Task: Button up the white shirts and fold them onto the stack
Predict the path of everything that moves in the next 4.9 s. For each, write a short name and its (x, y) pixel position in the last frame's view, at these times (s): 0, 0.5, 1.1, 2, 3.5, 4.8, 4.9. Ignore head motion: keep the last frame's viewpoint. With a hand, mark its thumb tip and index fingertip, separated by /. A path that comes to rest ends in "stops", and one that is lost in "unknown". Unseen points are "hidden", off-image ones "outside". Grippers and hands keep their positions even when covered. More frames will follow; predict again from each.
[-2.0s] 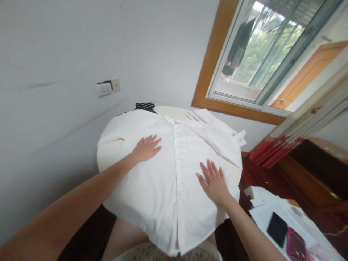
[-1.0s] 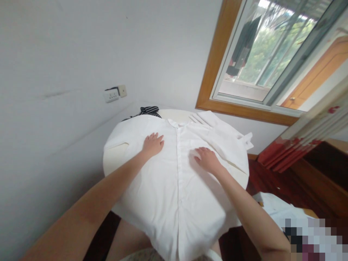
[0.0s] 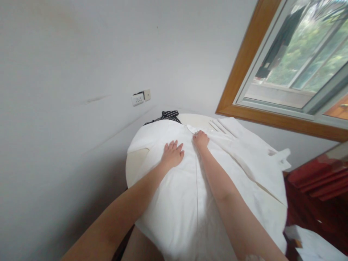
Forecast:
left hand: (183, 152)/(182, 144) (183, 151)/(182, 144) (175, 152)/(177, 143) (150, 125)/(145, 126) unknown
right hand: (196, 136)/(198, 135) (192, 138)/(197, 135) (187, 147)/(188, 141) (187, 147)/(188, 142) (189, 144)/(188, 142) (196, 164)/(194, 164) (196, 163)/(195, 164)

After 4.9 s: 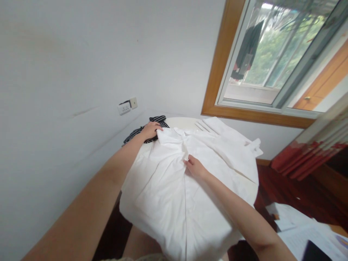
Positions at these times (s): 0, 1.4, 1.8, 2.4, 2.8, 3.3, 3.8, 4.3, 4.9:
left hand: (158, 131)/(162, 130) (158, 158)/(159, 148) (144, 156)/(147, 151) (141, 153)/(142, 153) (141, 154)/(143, 154) (140, 155)/(142, 154) (179, 158)/(182, 154) (179, 162)/(181, 153) (158, 146)/(161, 141)
right hand: (183, 160)/(183, 162) (200, 161)/(208, 166) (207, 174)/(216, 175) (215, 166)/(216, 168) (220, 172)/(223, 178) (223, 174)/(226, 173) (184, 173)/(183, 162) (181, 167)/(182, 157) (181, 168)/(182, 159)

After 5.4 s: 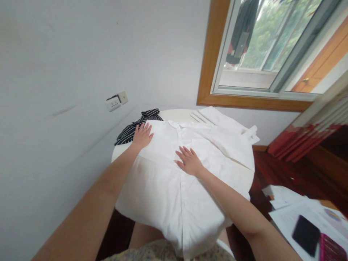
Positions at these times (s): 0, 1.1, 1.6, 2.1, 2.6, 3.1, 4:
left hand: (153, 133)/(152, 125) (167, 148)/(170, 142) (167, 148)/(170, 142) (163, 146)/(162, 140) (152, 142)/(155, 135) (184, 161)/(185, 151) (161, 144)/(162, 138)

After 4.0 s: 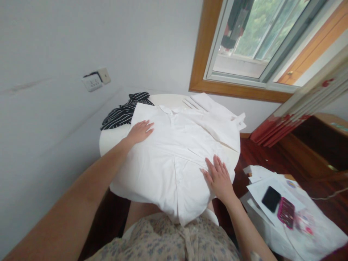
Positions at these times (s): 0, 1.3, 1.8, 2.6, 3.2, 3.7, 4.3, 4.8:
left hand: (152, 130)/(153, 124) (188, 145)/(189, 136) (187, 145)/(188, 137) (137, 112)/(143, 110) (159, 113)/(162, 110) (145, 121)/(146, 116) (117, 156)/(118, 148) (132, 181)/(133, 174)
right hand: (204, 172)/(207, 160) (228, 145)/(229, 145) (243, 132)/(238, 132) (193, 153)/(192, 151) (198, 143)/(198, 148) (197, 129)/(194, 132) (155, 190)/(146, 178) (152, 193)/(143, 181)

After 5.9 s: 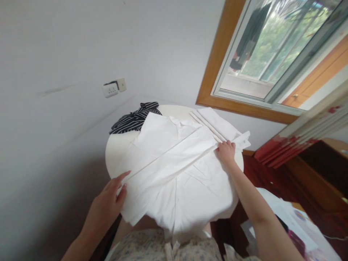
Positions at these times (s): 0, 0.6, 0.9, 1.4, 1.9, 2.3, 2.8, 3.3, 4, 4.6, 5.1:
left hand: (126, 186)/(128, 173) (129, 186)/(130, 173) (131, 185)/(131, 171) (143, 127)/(144, 127) (150, 116)/(148, 119) (143, 117)/(140, 114) (157, 132)/(157, 127) (158, 132)/(158, 128) (158, 132)/(159, 128) (156, 132)/(159, 131) (157, 133)/(159, 131)
right hand: (219, 148)/(220, 148) (218, 148)/(217, 142) (221, 150)/(219, 141) (218, 134)/(216, 135) unknown

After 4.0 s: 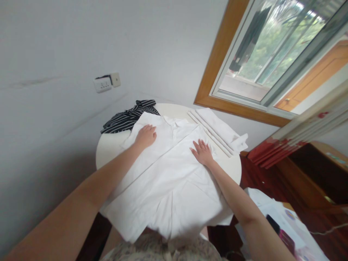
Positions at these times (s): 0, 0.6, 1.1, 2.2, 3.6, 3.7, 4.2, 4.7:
left hand: (155, 133)/(156, 128) (153, 133)/(155, 131) (153, 133)/(155, 131) (154, 133)/(155, 132) (149, 114)/(144, 114) (149, 114)/(145, 114) (143, 113)/(142, 114) (132, 144)/(134, 144)
right hand: (192, 150)/(194, 142) (165, 167)/(166, 153) (151, 184)/(151, 166) (200, 145)/(201, 137) (197, 125)/(198, 124) (197, 126)/(198, 124) (209, 126)/(207, 124) (214, 152)/(211, 150)

